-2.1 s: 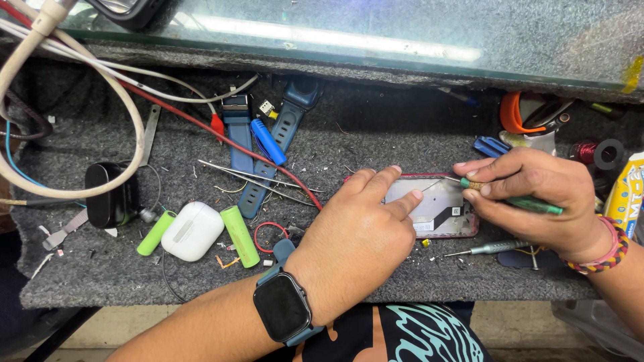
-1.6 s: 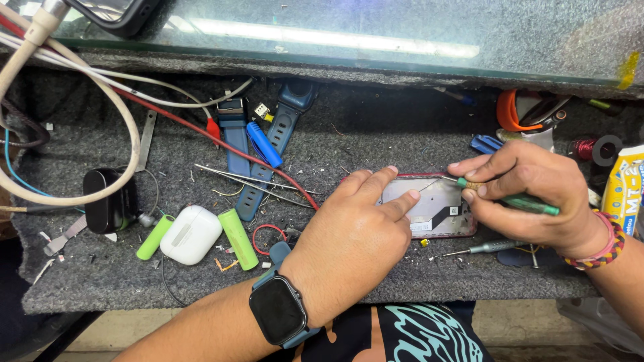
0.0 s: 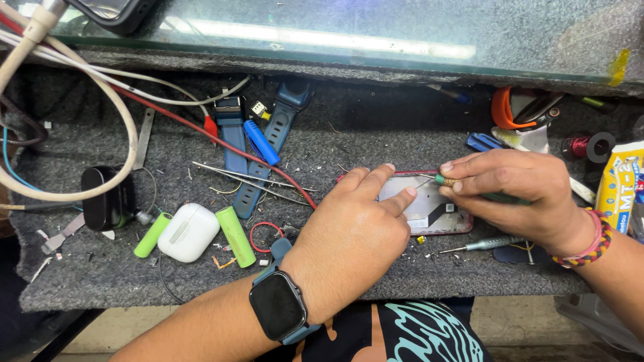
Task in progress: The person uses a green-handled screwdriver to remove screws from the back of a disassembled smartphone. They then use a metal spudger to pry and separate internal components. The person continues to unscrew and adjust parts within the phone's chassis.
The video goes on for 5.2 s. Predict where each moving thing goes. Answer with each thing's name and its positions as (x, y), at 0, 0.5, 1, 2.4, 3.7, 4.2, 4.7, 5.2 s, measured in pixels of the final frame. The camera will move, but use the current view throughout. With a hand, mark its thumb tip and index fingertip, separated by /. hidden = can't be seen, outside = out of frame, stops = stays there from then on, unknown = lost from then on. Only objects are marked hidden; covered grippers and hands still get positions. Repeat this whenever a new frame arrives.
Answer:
green-handled screwdriver: (483, 192) (487, 194) (494, 194) (494, 191) (496, 188) (496, 187) (486, 184) (495, 175)
left hand: (392, 234)/(387, 223) (394, 234)/(390, 224) (394, 234)/(394, 223) (392, 233)/(391, 223) (398, 240)/(393, 228) (393, 238)/(391, 229) (396, 239)/(391, 229) (401, 251)/(397, 230)
right hand: (452, 200)/(455, 185) (453, 200)/(466, 190) (463, 201)/(471, 192) (462, 195)/(471, 190) (466, 194)/(468, 187) (465, 198)/(470, 191) (464, 200)/(462, 184) (469, 188)/(470, 172)

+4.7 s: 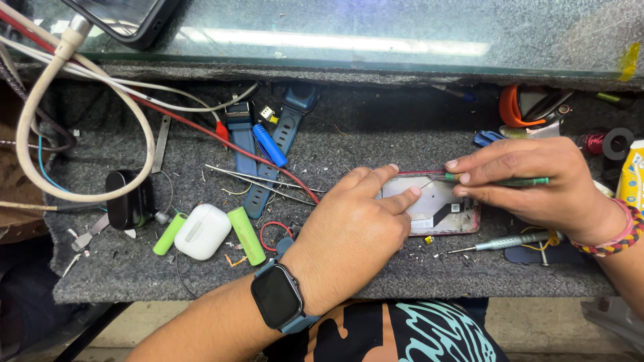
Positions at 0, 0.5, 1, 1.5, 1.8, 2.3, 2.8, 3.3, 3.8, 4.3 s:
green-handled screwdriver: (491, 180) (500, 170) (527, 181) (447, 196) (440, 196) (439, 189) (521, 167) (454, 197) (457, 182) (606, 236)
left hand: (399, 234)/(394, 225) (404, 247)/(401, 226) (409, 237)/(399, 227) (399, 233)/(399, 225) (400, 232)/(398, 228) (399, 236)/(398, 225) (399, 234)/(397, 227) (402, 236)/(400, 227) (402, 233)/(401, 224) (407, 242)/(404, 222)
right hand: (470, 196)/(467, 180) (473, 184)/(474, 168) (488, 171)/(495, 173) (439, 201)/(439, 178) (434, 202)/(446, 187) (434, 198)/(454, 181) (492, 175)/(513, 158) (450, 200)/(443, 176) (440, 189)/(455, 170) (572, 224)/(567, 219)

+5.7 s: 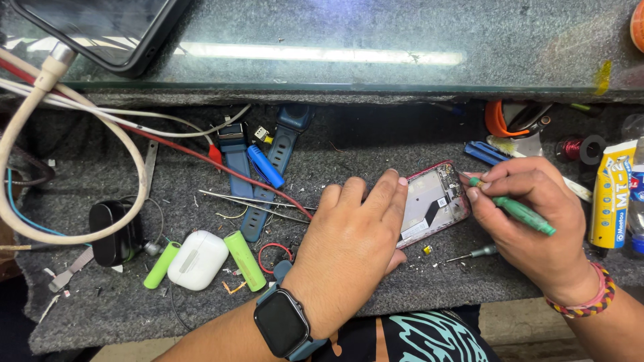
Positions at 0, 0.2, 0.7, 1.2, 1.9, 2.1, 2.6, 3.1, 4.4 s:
green-handled screwdriver: (504, 202) (501, 203) (499, 204) (502, 193) (472, 185) (468, 183) (448, 186) (452, 188) (631, 208)
left hand: (397, 264)/(401, 183) (397, 263)/(400, 182) (397, 260)/(399, 181) (396, 263)/(400, 184) (401, 270)/(405, 187) (402, 272)/(406, 188) (403, 270)/(407, 188) (403, 270)/(405, 186) (402, 274)/(413, 193)
right hand: (475, 195)/(491, 188) (473, 193)/(489, 188) (467, 194)/(483, 190) (472, 181)/(481, 177) (454, 178)/(466, 174) (454, 177)/(468, 176) (463, 184)/(478, 176) (462, 184)/(479, 175) (594, 205)/(596, 221)

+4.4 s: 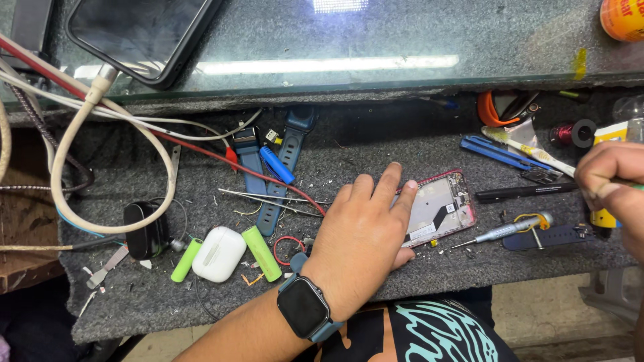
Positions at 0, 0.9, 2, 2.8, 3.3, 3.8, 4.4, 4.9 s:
green-handled screwdriver: (626, 187) (463, 193) (598, 167) (508, 186) (499, 177) (508, 166) (559, 194) (572, 200)
red disassembled smartphone: (417, 212) (416, 213) (416, 215) (414, 196) (409, 192) (408, 192) (409, 197) (417, 194)
left hand: (405, 262)/(410, 183) (407, 263)/(412, 182) (407, 265)/(411, 185) (409, 243)/(399, 166) (405, 239)/(396, 164) (403, 241)/(395, 162) (400, 242)/(405, 168) (408, 228)/(410, 164)
right hand: (590, 187)/(594, 203) (471, 189)/(477, 182) (537, 162)/(536, 178) (472, 188)/(485, 180) (465, 180)/(480, 173) (476, 173)/(496, 156) (562, 203)/(582, 190) (568, 226)/(589, 220)

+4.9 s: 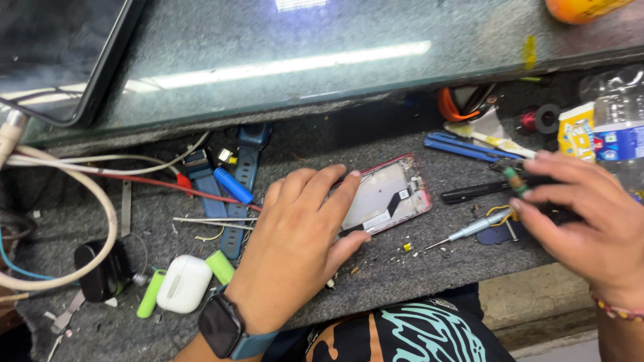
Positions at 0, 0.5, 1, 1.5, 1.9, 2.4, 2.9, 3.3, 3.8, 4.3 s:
green-handled screwdriver: (523, 189) (502, 198) stops
silver precision screwdriver: (474, 228) (474, 228) (474, 228) (474, 228) (469, 231) (490, 192) (469, 179) (466, 177) (439, 174) hidden
left hand: (362, 239)/(356, 174) (355, 235)/(351, 179) (354, 234)/(350, 180) (360, 233)/(356, 180) (390, 258)/(395, 200) (376, 239)/(394, 201) (375, 240)/(389, 201) stops
right hand: (527, 211)/(545, 204) (538, 270)/(543, 262) (524, 274)/(525, 261) (542, 316)/(530, 295) (491, 248)/(487, 226) (514, 216)/(492, 180) (465, 196)/(466, 170) (463, 189)/(463, 168) (449, 185)/(466, 178) (471, 199)/(451, 185)

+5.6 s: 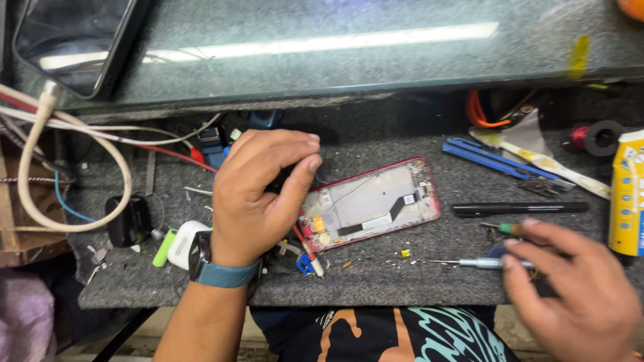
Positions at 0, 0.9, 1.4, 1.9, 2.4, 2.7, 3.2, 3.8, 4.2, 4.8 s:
silver precision screwdriver: (483, 262) (455, 285) (455, 285) (455, 285) (455, 285) (455, 285) (455, 285) hidden hidden hidden
black marker pen: (519, 208) (531, 212) (516, 230) (483, 224) stops
left hand: (316, 160)/(313, 152) (319, 240)/(338, 225) (310, 233)/(316, 225) (297, 206)/(299, 194) (285, 203)/(284, 197) (286, 202)/(286, 195) (284, 206)/(284, 198) (278, 201)/(282, 197) (278, 198)/(282, 196) (275, 205)/(280, 195)
right hand: (511, 257)/(518, 241) (528, 223)/(528, 199) (523, 242)/(512, 219) (369, 282)/(375, 261) (326, 264)/(335, 254) (329, 260)/(339, 251) (325, 258)/(338, 250) (322, 262)/(329, 247) (322, 263)/(331, 248) (322, 260)/(336, 249)

